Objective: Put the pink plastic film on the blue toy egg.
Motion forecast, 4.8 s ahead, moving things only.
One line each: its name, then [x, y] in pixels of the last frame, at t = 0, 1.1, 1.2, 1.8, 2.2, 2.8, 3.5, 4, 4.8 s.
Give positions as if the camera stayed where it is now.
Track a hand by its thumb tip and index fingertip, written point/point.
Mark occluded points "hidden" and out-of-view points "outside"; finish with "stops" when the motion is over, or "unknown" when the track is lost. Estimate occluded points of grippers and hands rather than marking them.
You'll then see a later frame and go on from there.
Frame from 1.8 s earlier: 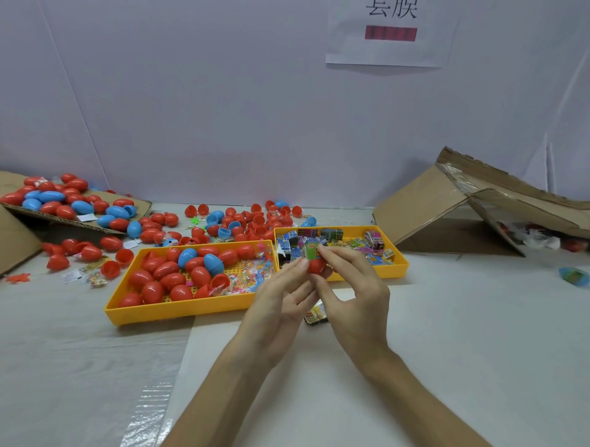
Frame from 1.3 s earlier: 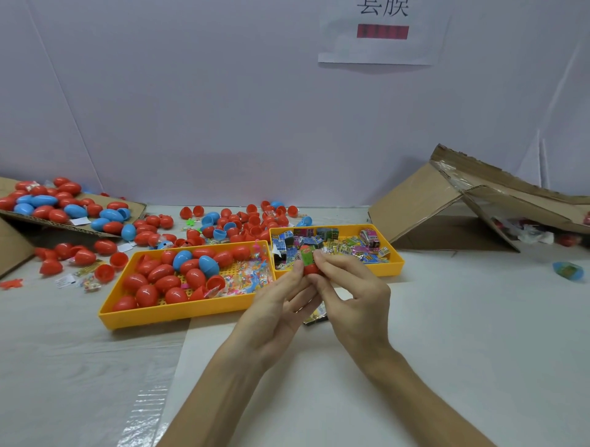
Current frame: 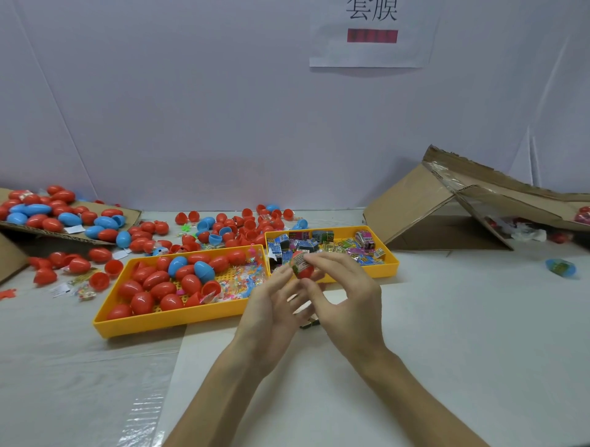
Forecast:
red toy egg: [302, 267] [296, 273] [296, 272] [306, 272] [307, 271] [324, 250] [510, 180] hidden hidden
green plastic film: [300, 263] [295, 266] [295, 266] [305, 268] [306, 267] [325, 249] [510, 180] hidden hidden
yellow plastic film: [312, 315] [312, 315] [312, 315] [312, 315] [312, 315] [312, 315] [312, 315] [311, 312] [337, 290]
left hand: [296, 267]/[312, 260] [289, 264]/[305, 253] [290, 264]/[306, 252] [315, 278]/[307, 258] [317, 278]/[308, 257] [326, 279]/[308, 251] [316, 318]/[323, 291] [316, 314]/[319, 286] [313, 319]/[318, 288]
right hand: [307, 278]/[307, 252] [310, 270]/[307, 263] [310, 271]/[308, 267] [322, 269]/[321, 274] [321, 272]/[320, 276] [327, 257]/[330, 247] [373, 219]/[364, 222] [311, 306]/[333, 308] [340, 281]/[348, 288]

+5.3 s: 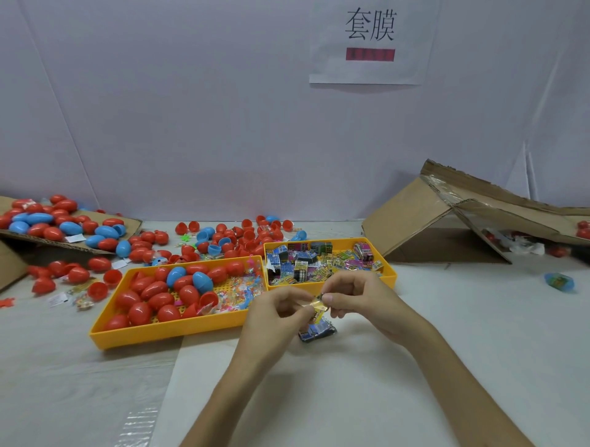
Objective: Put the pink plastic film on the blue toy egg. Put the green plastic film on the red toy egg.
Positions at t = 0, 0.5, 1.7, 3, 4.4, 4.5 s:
yellow plastic film: [318, 307] [314, 302] [309, 297] [306, 300] [318, 272] [316, 274]
left hand: [311, 302]/[315, 298] [309, 308]/[311, 308] [294, 301]/[299, 308] [307, 296]/[304, 290] [214, 279]/[216, 265] [218, 283]/[217, 274]
right hand: [319, 298]/[320, 296] [326, 277]/[316, 273] [313, 294]/[314, 297] [314, 298]/[309, 293] [330, 286]/[323, 261] [327, 286]/[320, 263]

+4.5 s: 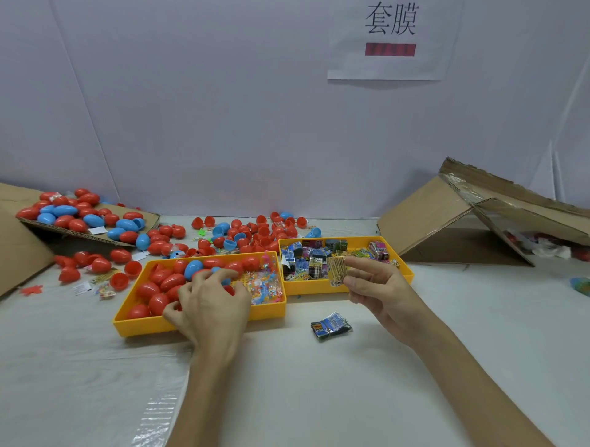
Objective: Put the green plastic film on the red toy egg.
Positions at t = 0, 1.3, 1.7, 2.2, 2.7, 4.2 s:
yellow plastic film: [336, 269] [336, 265] [339, 264] [336, 267] [333, 271] [329, 281]
red toy egg: hidden [291, 259] [299, 267] [307, 270] [311, 270] [314, 279]
left hand: [235, 277]/[234, 268] [290, 265]/[288, 242] [297, 263]/[300, 255] [313, 276]/[311, 254] [313, 276]/[310, 251] [325, 281]/[324, 258]
right hand: [344, 283]/[337, 259] [348, 275]/[336, 254] [349, 273]/[337, 254] [349, 274]/[336, 257] [345, 277]/[330, 260] [333, 278]/[332, 272]

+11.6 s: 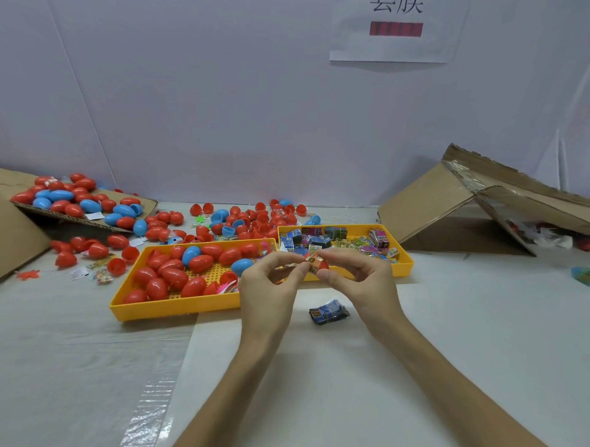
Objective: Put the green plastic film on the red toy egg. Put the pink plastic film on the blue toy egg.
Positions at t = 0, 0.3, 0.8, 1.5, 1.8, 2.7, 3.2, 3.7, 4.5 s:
yellow plastic film: [313, 263] [314, 265] [316, 264] [406, 184] hidden hidden hidden hidden hidden
red toy egg: [318, 265] [317, 266] [320, 265] [407, 182] [555, 201] hidden hidden hidden hidden
blue plastic film: [328, 312] [328, 312] [328, 312] [328, 312] [328, 312] [348, 280] [333, 280] [329, 271] [329, 275]
left hand: [304, 261]/[305, 260] [304, 264]/[308, 266] [305, 263]/[306, 263] [335, 320]/[335, 283] [327, 315]/[330, 281] [335, 310]/[332, 283] [333, 274]/[335, 281] [322, 270]/[321, 275] [326, 272]/[323, 278]
right hand: [318, 271]/[319, 248] [321, 274]/[322, 246] [327, 268]/[322, 250] [414, 188]/[402, 181] [373, 216]/[370, 228] [349, 273]/[357, 275] [326, 275]/[335, 271] [328, 270]/[332, 269] [333, 271]/[327, 272]

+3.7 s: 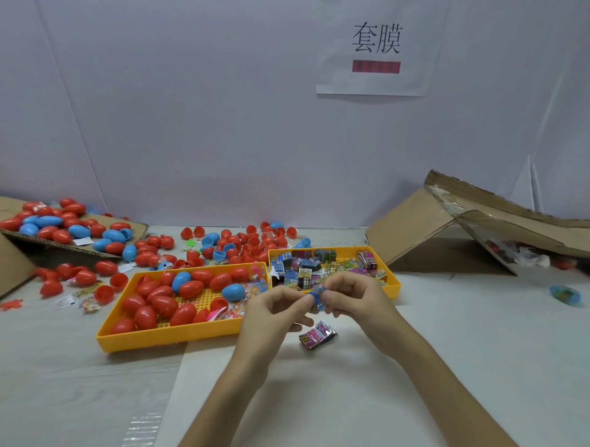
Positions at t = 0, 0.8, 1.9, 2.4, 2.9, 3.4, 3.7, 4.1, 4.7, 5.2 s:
blue plastic film: [317, 298] [318, 302] [307, 308] [307, 310] [328, 294] [330, 293] [330, 293] [330, 292] [331, 291] [326, 278]
left hand: [311, 295]/[311, 301] [315, 298]/[312, 304] [292, 311]/[294, 304] [297, 306]/[303, 297] [274, 294]/[278, 280] [224, 297]/[223, 283] [229, 284]/[230, 275] [219, 283]/[216, 269] [226, 273]/[223, 254] [243, 248]/[240, 232]
right hand: [317, 295]/[321, 294] [322, 297]/[316, 298] [313, 308]/[309, 309] [309, 304]/[302, 311] [326, 287]/[324, 292] [326, 285]/[326, 290] [326, 284]/[325, 289] [326, 284]/[326, 288] [327, 283]/[326, 287] [333, 278]/[326, 273]

